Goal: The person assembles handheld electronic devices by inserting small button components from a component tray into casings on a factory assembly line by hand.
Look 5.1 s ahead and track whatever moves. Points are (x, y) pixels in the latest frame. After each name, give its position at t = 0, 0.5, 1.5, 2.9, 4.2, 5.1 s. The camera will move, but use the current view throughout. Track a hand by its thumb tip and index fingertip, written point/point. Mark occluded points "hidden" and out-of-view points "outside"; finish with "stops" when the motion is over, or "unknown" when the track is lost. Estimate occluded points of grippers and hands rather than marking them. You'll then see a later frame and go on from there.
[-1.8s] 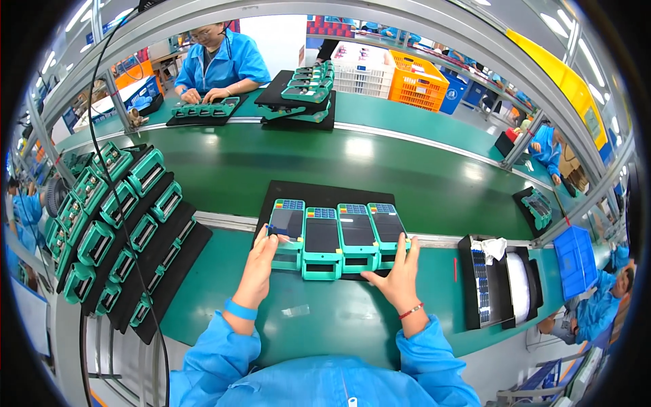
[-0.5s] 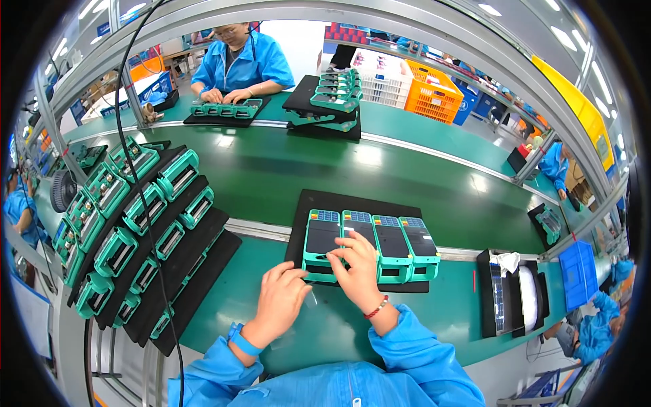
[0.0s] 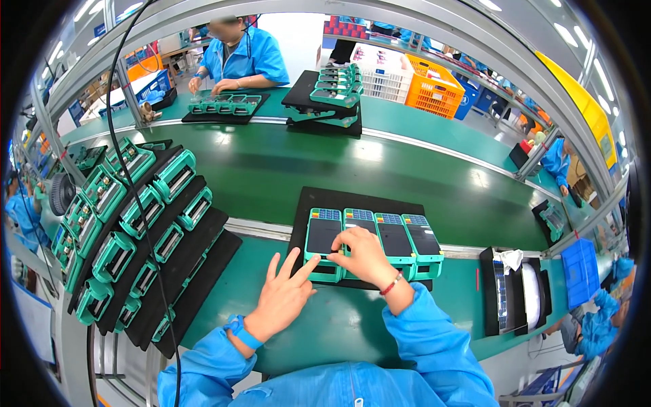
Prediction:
small clear backing film: (327, 300) (343, 305) hidden hidden hidden hidden
left hand: (310, 292)/(301, 292) (338, 301)/(339, 303) (355, 300)/(347, 293) (352, 336)/(356, 328) (353, 338)/(358, 330) (352, 341)/(355, 333)
right hand: (331, 257)/(337, 251) (344, 285)/(348, 282) (370, 265)/(380, 248) (519, 299)/(518, 293) (494, 304)/(500, 307) (497, 301)/(505, 303)

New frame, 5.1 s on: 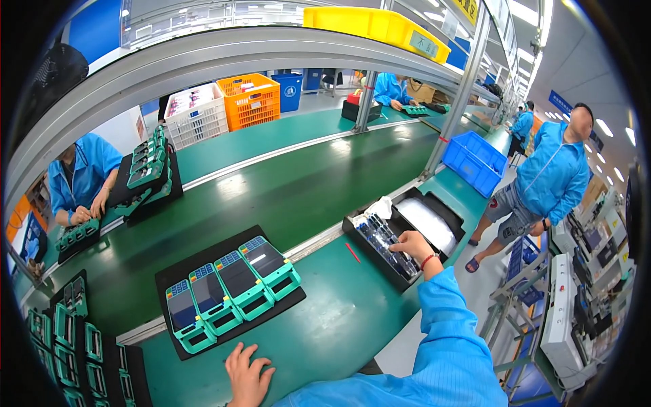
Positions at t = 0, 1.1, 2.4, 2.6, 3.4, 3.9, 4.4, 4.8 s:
sheet of small black and blue components: (392, 249) (273, 368) (234, 341) (249, 330) (195, 359) (235, 331) (226, 355) (217, 345)
left hand: (272, 372)/(266, 365) (234, 362)/(241, 360) (226, 335)/(226, 336) (246, 334)/(241, 334) (243, 332)/(238, 334) (226, 324)/(224, 323) (268, 316)/(261, 316) (269, 313)/(263, 313)
right hand: (389, 249)/(400, 245) (255, 372)/(254, 372) (253, 306)/(256, 302) (249, 290)/(250, 287) (249, 289)/(253, 277) (249, 308)/(248, 294) (275, 271)/(279, 269) (275, 270)/(279, 256)

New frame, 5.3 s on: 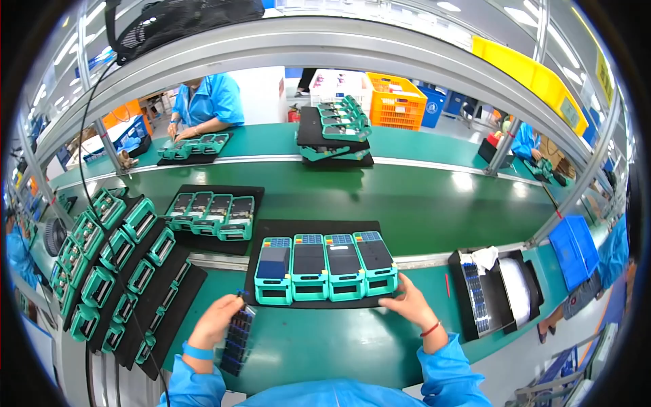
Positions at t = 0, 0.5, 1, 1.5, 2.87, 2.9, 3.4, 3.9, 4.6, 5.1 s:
black foam tray: (320, 263) (364, 209) (394, 207) stops
green device casing: (274, 270) (335, 210) (371, 217) stops
green device casing: (309, 267) (363, 210) (394, 213) stops
green device casing: (343, 266) (389, 211) (417, 210) stops
green device casing: (375, 261) (414, 211) (433, 211) stops
black foam tray: (214, 220) (214, 220) (214, 220) (224, 225) (314, 279) stops
green device casing: (180, 210) (180, 210) (180, 210) (184, 219) (253, 280) (251, 278) (283, 276) (292, 277) stops
green device casing: (198, 212) (198, 212) (198, 212) (204, 220) (286, 281) (284, 277) (247, 267) (256, 284) (262, 273) (262, 273)
green device casing: (217, 215) (217, 215) (217, 215) (227, 220) (326, 276) (325, 274) (369, 267) stops
green device casing: (238, 218) (238, 218) (238, 218) (263, 217) (365, 267) (362, 265) (339, 279) (337, 285) (330, 273) (330, 273)
sheet of small black and blue components: (237, 339) (308, 269) (207, 309) (210, 334) hidden hidden (289, 312) (266, 352) (264, 352) (210, 343)
left hand: (242, 298)/(244, 304) (311, 231)/(312, 237) (191, 277)/(204, 273) (198, 308)/(204, 306) (308, 309)/(304, 304) (301, 303)/(297, 298) (246, 283)/(258, 278) (256, 317)/(261, 323) (261, 317)/(263, 322) (259, 321)/(252, 320)
right hand: (381, 301)/(396, 273) (405, 249)/(434, 223) (269, 251)/(272, 250) (278, 246)/(285, 244) (353, 295)/(349, 273) (351, 290)/(350, 267) (379, 280)/(368, 272) (360, 320)/(379, 272) (284, 318)/(285, 313) (274, 288)/(275, 282)

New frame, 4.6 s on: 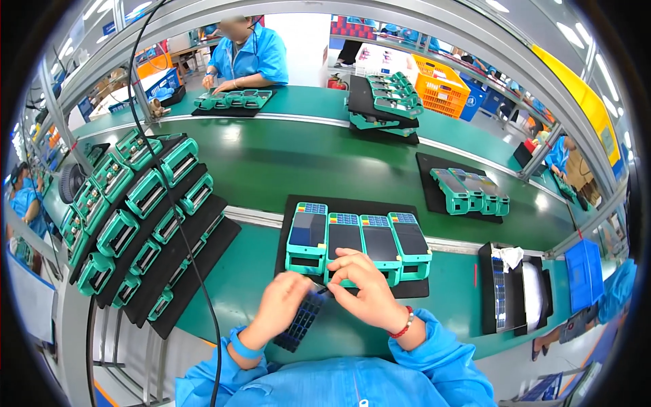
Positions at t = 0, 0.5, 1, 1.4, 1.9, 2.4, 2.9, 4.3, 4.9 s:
sheet of small black and blue components: (301, 319) (239, 305) (284, 305) (289, 309) (257, 309) (331, 318) hidden (362, 304) (414, 289)
left hand: (304, 282)/(305, 287) (296, 286)/(289, 284) (298, 276)/(294, 275) (303, 278)/(304, 285) (327, 299)/(319, 297) (345, 301)/(336, 296) (369, 302)/(357, 298) (368, 293)/(365, 292) (404, 297)/(395, 291)
right hand: (333, 285)/(336, 280) (319, 252)/(321, 246) (318, 260)/(322, 246) (348, 270)/(352, 268) (358, 262)/(370, 238) (351, 292)/(355, 286) (391, 265)/(395, 262) (383, 299)/(388, 292) (417, 259)/(420, 258)

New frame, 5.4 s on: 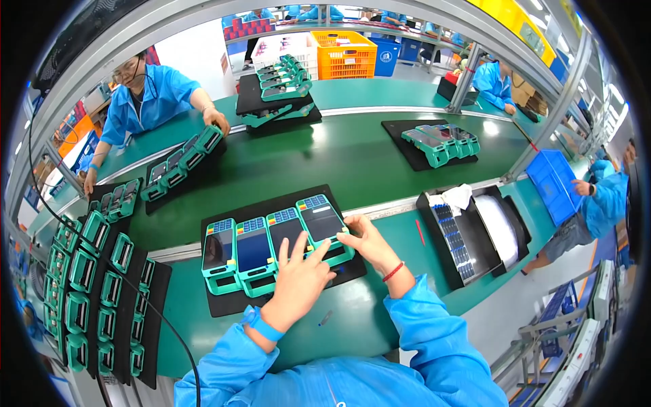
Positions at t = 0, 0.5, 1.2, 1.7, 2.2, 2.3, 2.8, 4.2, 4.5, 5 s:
black foam tray: (280, 249) (281, 250) (339, 169) (362, 156) stops
green device casing: (254, 255) (257, 256) (333, 161) (360, 152) stops
green device casing: (220, 255) (222, 255) (302, 161) (325, 153) stops
green device casing: (323, 225) (326, 229) (384, 154) (403, 146) stops
green device casing: (288, 237) (293, 245) (359, 159) (383, 150) stops
black foam tray: (193, 194) (193, 194) (193, 194) (193, 194) (193, 194) (193, 194) (193, 194) (208, 186) (237, 174) (288, 218)
green device casing: hidden (155, 205) (155, 205) (155, 205) (155, 205) (155, 205) (155, 205) (178, 200) hidden hidden
green device casing: hidden (175, 190) (175, 190) (175, 190) (175, 190) (175, 190) (175, 190) (197, 186) (226, 170) hidden
green device casing: hidden (195, 174) (195, 174) (195, 174) (195, 174) (195, 174) (195, 174) (215, 169) hidden hidden
green device casing: hidden hidden (224, 161) (224, 161) (224, 161) (224, 161) (224, 161) (240, 157) (254, 159) (294, 230)
sheet of small black and blue components: (278, 301) (223, 322) (293, 216) (166, 284) (249, 345) (259, 346) (249, 334) hidden hidden hidden
left hand: (327, 277)/(318, 274) (205, 292)/(213, 297) (275, 187)/(280, 192) (132, 255)/(147, 242) (245, 313)/(266, 318) (256, 317)/(279, 328) (234, 305)/(257, 313) (207, 294)/(211, 295) (199, 282)/(203, 286) (183, 277)/(184, 267)
right hand: (337, 236)/(343, 219) (344, 281)/(358, 232) (381, 189)/(392, 179) (328, 321)/(325, 314) (299, 315)/(302, 313) (281, 317)/(283, 315) (252, 302)/(250, 305) (260, 178)/(269, 173) (261, 175)/(264, 180) (276, 276)/(282, 281)

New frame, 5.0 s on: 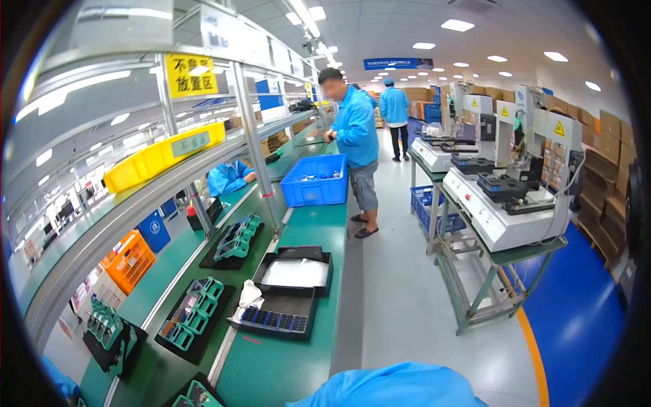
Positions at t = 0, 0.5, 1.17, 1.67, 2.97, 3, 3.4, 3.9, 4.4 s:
black foam tray: (193, 394) (235, 383) (232, 401) outside outside stops
green device casing: hidden hidden hidden hidden (147, 381) (154, 379) (188, 406) stops
green device casing: (201, 396) hidden hidden hidden (206, 390) (207, 391) outside stops
right hand: outside (251, 377)/(258, 377) (223, 391)/(227, 391) outside/(227, 392) (206, 348)/(207, 359) (218, 351)/(215, 362) outside outside outside

